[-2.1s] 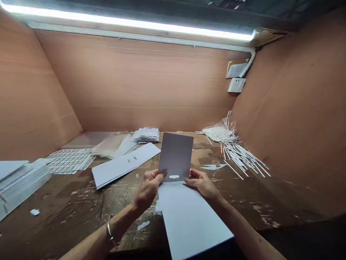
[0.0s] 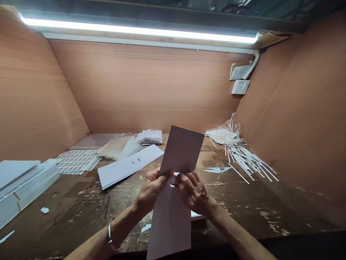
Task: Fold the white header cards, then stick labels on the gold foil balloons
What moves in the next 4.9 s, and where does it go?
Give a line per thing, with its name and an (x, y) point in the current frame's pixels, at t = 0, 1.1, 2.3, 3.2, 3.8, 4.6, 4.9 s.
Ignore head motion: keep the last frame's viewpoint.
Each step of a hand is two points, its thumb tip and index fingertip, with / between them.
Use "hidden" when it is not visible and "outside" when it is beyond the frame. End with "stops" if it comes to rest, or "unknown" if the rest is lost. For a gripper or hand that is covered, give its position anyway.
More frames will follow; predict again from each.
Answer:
bunch of white header cards: (175, 181) (133, 157) (132, 162) (132, 165) stops
bunch of white header cards: hidden (181, 180) (181, 180) (181, 180) (182, 177) (177, 174) (178, 170)
left hand: (173, 173)/(175, 174) (136, 147)/(133, 145) (142, 167)/(141, 159) (164, 189)/(164, 169) (173, 206)/(183, 209) (174, 170)/(174, 168) (173, 164)/(174, 162)

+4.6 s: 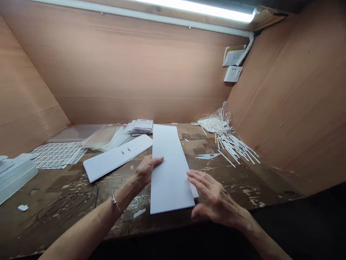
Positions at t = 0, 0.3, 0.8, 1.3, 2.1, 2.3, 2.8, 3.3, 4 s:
bunch of white header cards: (169, 162) (170, 159) (177, 168) (174, 168) (173, 169) (173, 168) (172, 169) (171, 163) (176, 170)
left hand: (165, 159)/(166, 157) (165, 153)/(165, 152) (172, 164)/(164, 163) (167, 167)/(164, 168) (165, 168)/(163, 169) (165, 168)/(162, 169) (164, 169)/(161, 168) (162, 159)/(157, 166) unknown
right hand: (192, 214)/(187, 182) (189, 201)/(187, 195) (202, 170)/(199, 174) (186, 170)/(189, 176) (183, 167)/(185, 171) (183, 170)/(186, 174) (182, 165)/(186, 164) (178, 161)/(179, 159) (183, 168)/(183, 171)

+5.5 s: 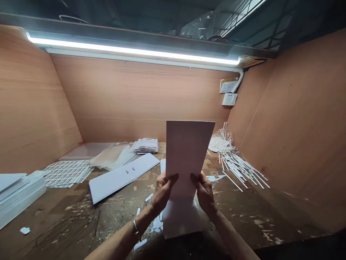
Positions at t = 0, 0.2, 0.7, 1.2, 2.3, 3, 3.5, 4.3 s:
bunch of white header cards: (185, 162) (186, 164) (184, 192) (168, 225) (168, 228) (178, 228) (174, 202) (180, 202)
left hand: (177, 174)/(180, 167) (176, 170)/(180, 165) (179, 190)/(182, 194) unknown
right hand: (193, 175)/(189, 171) (193, 176)/(189, 172) (193, 170)/(191, 169) (183, 219)/(173, 209) (167, 183)/(167, 187) (166, 184)/(171, 197) (180, 172)/(179, 178) (176, 194)/(174, 188)

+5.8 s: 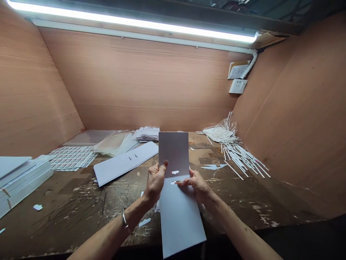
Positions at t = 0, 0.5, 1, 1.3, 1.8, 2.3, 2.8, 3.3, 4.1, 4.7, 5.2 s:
bunch of white header cards: (177, 182) (177, 181) (151, 178) (130, 156) (125, 158) (126, 159) (128, 161) stops
bunch of white header cards: hidden hidden (179, 173) (179, 173) (179, 173) (179, 173) (179, 173) (178, 173) (175, 165) (188, 168) (173, 193)
left hand: (168, 162)/(172, 163) (172, 165)/(177, 166) (157, 155)/(159, 160) (136, 146)/(135, 146) (133, 171)/(134, 160) (134, 171)/(134, 159) (179, 215)/(180, 192) (180, 213)/(179, 194) (171, 163)/(166, 165) (183, 166)/(183, 167) (169, 174)/(169, 173)
right hand: (181, 184)/(177, 173) (180, 175)/(178, 171) (167, 161)/(167, 166) (142, 148)/(145, 149) (141, 151)/(146, 151) (148, 160)/(147, 150) (198, 204)/(197, 203) (199, 205)/(190, 200) (188, 192)/(188, 183) (197, 159)/(196, 158) (187, 190)/(179, 179)

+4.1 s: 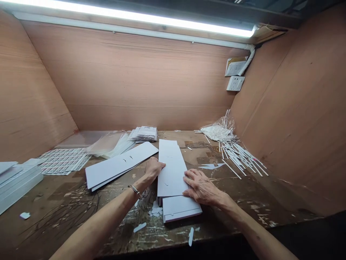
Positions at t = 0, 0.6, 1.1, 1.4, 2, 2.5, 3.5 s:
bunch of white header cards: (172, 165) (185, 169) (170, 195) (151, 218) (158, 199) (158, 188) (183, 186)
left hand: (168, 164)/(162, 166) (179, 168)/(180, 168) (164, 177)/(165, 176) (155, 175)/(159, 180) (162, 174)/(161, 170) (158, 160)/(156, 166) (161, 183)/(171, 172)
right hand: (185, 194)/(185, 184) (194, 161)/(192, 159) (183, 193)/(175, 181) (175, 207)/(163, 197) (169, 158)/(166, 164) (157, 156)/(159, 160) (170, 163)/(176, 174)

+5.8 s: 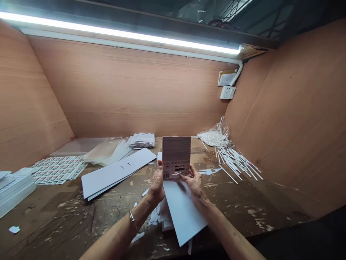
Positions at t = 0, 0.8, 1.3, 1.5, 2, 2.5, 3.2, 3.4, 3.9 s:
bunch of white header cards: (178, 183) (173, 184) (172, 185) (171, 184) (169, 182) (170, 183) (131, 182) (123, 164) (122, 167)
left hand: (161, 160)/(175, 160) (161, 162)/(170, 161) (154, 161)/(167, 159) (157, 162)/(170, 164) (164, 170)/(167, 170) (169, 178)/(170, 170) (131, 175)/(133, 170) (127, 160)/(124, 158) (129, 178)/(131, 166)
right hand: (179, 174)/(183, 163) (180, 173)/(183, 160) (180, 174)/(183, 164) (182, 174)/(184, 173) (185, 192)/(177, 188) unknown

